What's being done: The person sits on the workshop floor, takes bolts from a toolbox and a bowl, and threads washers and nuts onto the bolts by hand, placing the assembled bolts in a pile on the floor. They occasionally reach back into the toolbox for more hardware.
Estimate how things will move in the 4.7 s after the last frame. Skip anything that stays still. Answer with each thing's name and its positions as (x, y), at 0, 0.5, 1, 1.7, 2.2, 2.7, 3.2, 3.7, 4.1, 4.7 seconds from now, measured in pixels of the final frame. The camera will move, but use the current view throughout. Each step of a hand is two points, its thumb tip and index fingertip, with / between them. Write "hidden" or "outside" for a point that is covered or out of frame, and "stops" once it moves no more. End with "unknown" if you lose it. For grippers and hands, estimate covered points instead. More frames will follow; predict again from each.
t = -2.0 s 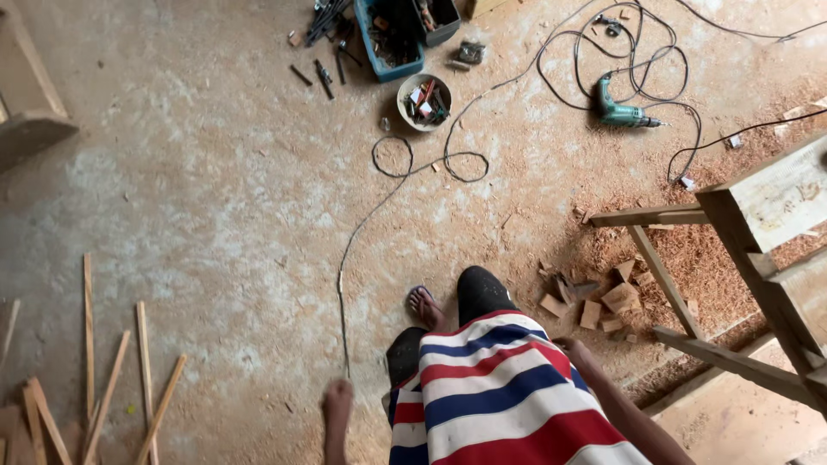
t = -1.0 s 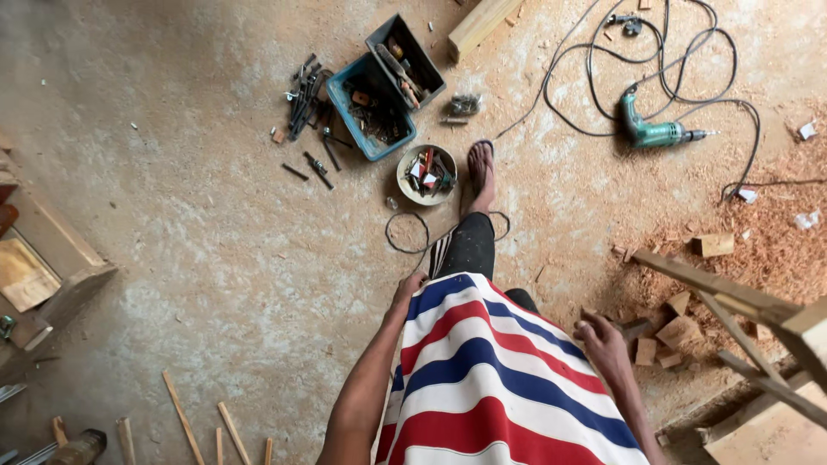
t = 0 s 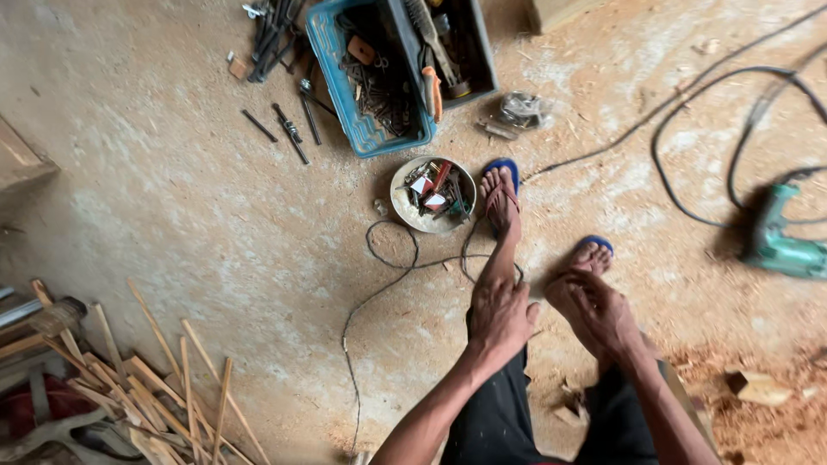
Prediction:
silver flat washer: hidden hidden hidden (349, 129) (480, 189) (518, 175) (528, 156) (505, 157) (513, 162) (537, 160)
left hand: (535, 303)/(522, 280) (440, 205)/(442, 200) (372, 128)/(373, 116) (347, 138)/(346, 137) (478, 194)/(475, 197) (358, 103)/(344, 89) (354, 136)/(352, 127) (364, 120)/(357, 116) (360, 91)/(340, 73) (372, 130)/(369, 129)
right hand: (572, 290)/(570, 273) (542, 180)/(544, 171) (553, 159)/(547, 135) (552, 167)/(547, 131) (484, 192)/(477, 185) (517, 168)/(521, 175) (535, 158)/(527, 144) (517, 160)/(501, 144) (523, 164)/(510, 156) (546, 163)/(535, 152)

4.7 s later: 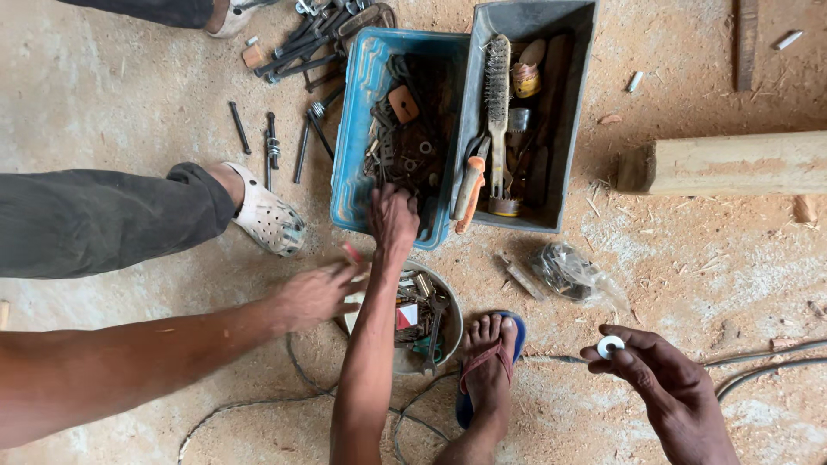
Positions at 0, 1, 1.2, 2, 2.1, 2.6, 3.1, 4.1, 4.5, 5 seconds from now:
silver flat washer: (610, 347) (610, 348) (607, 349) (619, 349) (624, 349) (634, 355) (629, 354) stops
left hand: (411, 203)/(408, 200) (416, 163)/(410, 155) (399, 135)/(392, 128) (398, 155)/(400, 133) (400, 158)/(402, 142) (409, 155)/(417, 141) (412, 146)/(411, 138) (409, 120)/(414, 93) (392, 141)/(393, 103) (402, 155)/(410, 136)
right hand: (625, 359)/(607, 334) (622, 359)/(609, 335) (621, 359)/(607, 337) (631, 360)/(619, 338) (636, 361)/(624, 338) (646, 366)/(634, 344) (642, 365)/(629, 343) (634, 360)/(622, 338) (640, 370)/(632, 346) (634, 366)/(625, 345)

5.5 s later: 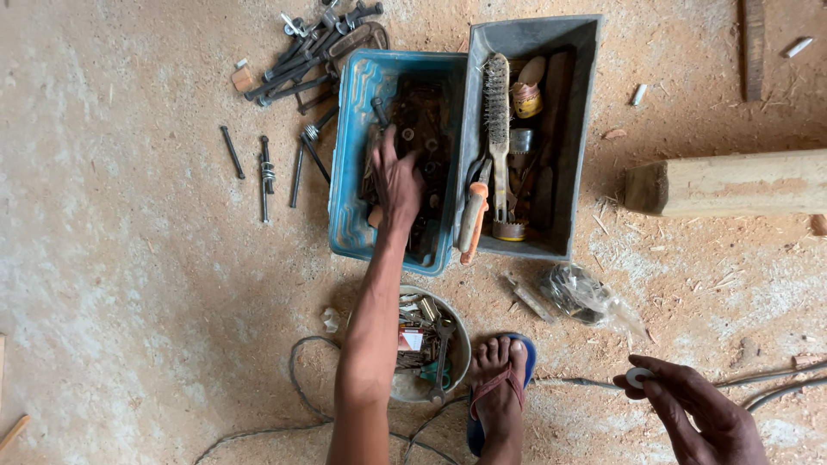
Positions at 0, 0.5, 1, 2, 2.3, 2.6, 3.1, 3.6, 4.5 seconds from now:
clear plastic bag of hardware: (576, 294) (576, 294) (576, 294) (583, 309) (575, 311) (576, 322) (559, 331) (572, 331) (552, 328)
silver flat washer: (638, 377) hidden hidden hidden hidden hidden hidden hidden (611, 337)
left hand: (410, 172)/(421, 150) (424, 282)/(427, 264) (575, 322)/(590, 297) (562, 323)/(577, 291) (550, 338)/(568, 336) (551, 343)/(564, 327) (523, 335)/(548, 318) (542, 331)/(547, 325) (523, 359)/(539, 335)
right hand: (651, 389)/(640, 366) (598, 406)/(586, 393) (566, 460)/(552, 444) (593, 353)/(595, 360) (586, 366)/(599, 343) (582, 370)/(589, 383) (561, 385)/(565, 397) (572, 388)/(569, 386) (543, 359)/(548, 348)

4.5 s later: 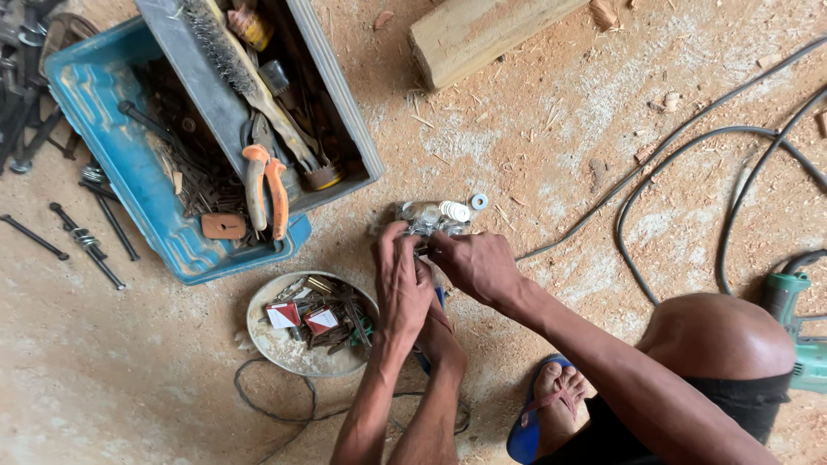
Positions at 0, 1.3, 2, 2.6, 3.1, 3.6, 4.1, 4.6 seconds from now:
clear plastic bag of hardware: (426, 225) (425, 249) (429, 238) (433, 237) (431, 234) (432, 205) (420, 216) (420, 216)
long black bolt: hidden (498, 242) (469, 263) (474, 258) (488, 243) (497, 222) (537, 200) (570, 235)
left hand: (416, 266)/(414, 237) (386, 251)/(386, 248) (445, 247)/(448, 228) (443, 229)/(441, 214) (432, 249)/(434, 244) (426, 216)/(429, 213) (477, 213)/(481, 194) (490, 207)/(494, 192)
right hand: (432, 256)/(434, 244) (493, 221)/(481, 224) (458, 252)/(458, 252) (468, 248)/(456, 241) (485, 238)/(469, 230) (491, 209)/(483, 209) (530, 177)/(530, 202) (562, 227)/(568, 246)

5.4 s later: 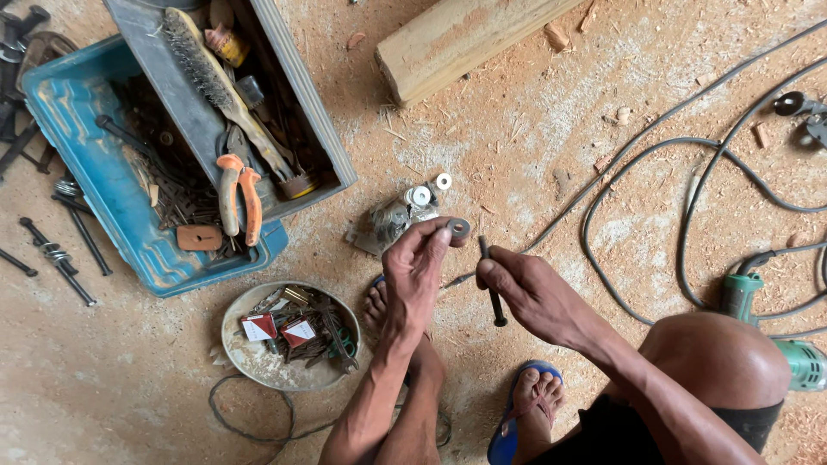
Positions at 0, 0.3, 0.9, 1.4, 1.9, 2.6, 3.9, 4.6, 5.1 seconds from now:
silver flat washer: (457, 229) (465, 244) hidden hidden (491, 279) hidden hidden hidden hidden
long black bolt: (491, 280) (491, 283) (493, 264) (503, 266) (490, 241) (503, 231) (457, 264) (456, 278) (454, 281)
small metal nut: hidden hidden hidden hidden hidden hidden (405, 262) (426, 278) (425, 282)
left hand: (445, 233)/(453, 223) (459, 256)/(460, 237) (491, 273)/(481, 249) (521, 319)/(491, 250) (494, 291)/(488, 279) (418, 257)/(411, 243) (411, 271)/(402, 264) (419, 281)/(422, 275) (421, 275)/(420, 285)
right hand: (484, 264)/(485, 286) (479, 261)/(488, 295) (496, 237)/(488, 255) (504, 238)/(484, 250) (497, 237)/(486, 259) (509, 227)/(490, 235) (456, 274)/(453, 263) (458, 290)/(459, 277) (456, 294)/(458, 280)

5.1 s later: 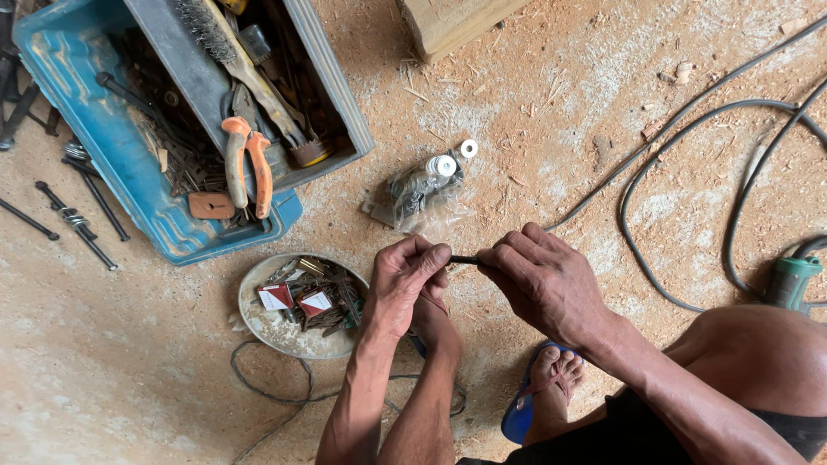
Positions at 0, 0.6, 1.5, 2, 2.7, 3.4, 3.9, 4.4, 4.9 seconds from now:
clear plastic bag of hardware: (413, 194) (413, 194) (427, 185) (433, 183) (420, 192) (425, 188) (429, 194) (403, 199) (403, 199)
long black bolt: (481, 261) (484, 258) (521, 199) (521, 199) (521, 199) (521, 199) (521, 199) (521, 199) hidden
small metal nut: (447, 258) (462, 255) (507, 178) (507, 178) (507, 178) (507, 178) (507, 178) (507, 178) hidden
long black bolt: hidden hidden hidden hidden hidden hidden (443, 216) (612, 172) (553, 229)
silver flat washer: (468, 149) (468, 149) (468, 149) (468, 149) (468, 149) (468, 149) (468, 149) (468, 149) (526, 198)
left hand: (443, 252)/(441, 261) (464, 270)/(464, 263) (411, 214)/(408, 204) (409, 215)/(407, 203) (406, 223)/(392, 211) (435, 220)/(422, 206) (416, 238)/(412, 225) (456, 146)/(466, 143) (518, 197)/(522, 190)
right hand: (482, 274)/(485, 259) (490, 258)/(492, 270) (535, 233)/(498, 200) (523, 234)/(492, 204) (505, 240)/(485, 221) (459, 220)/(430, 203) (457, 218)/(444, 209) (639, 130)/(601, 163) (551, 244)/(557, 243)

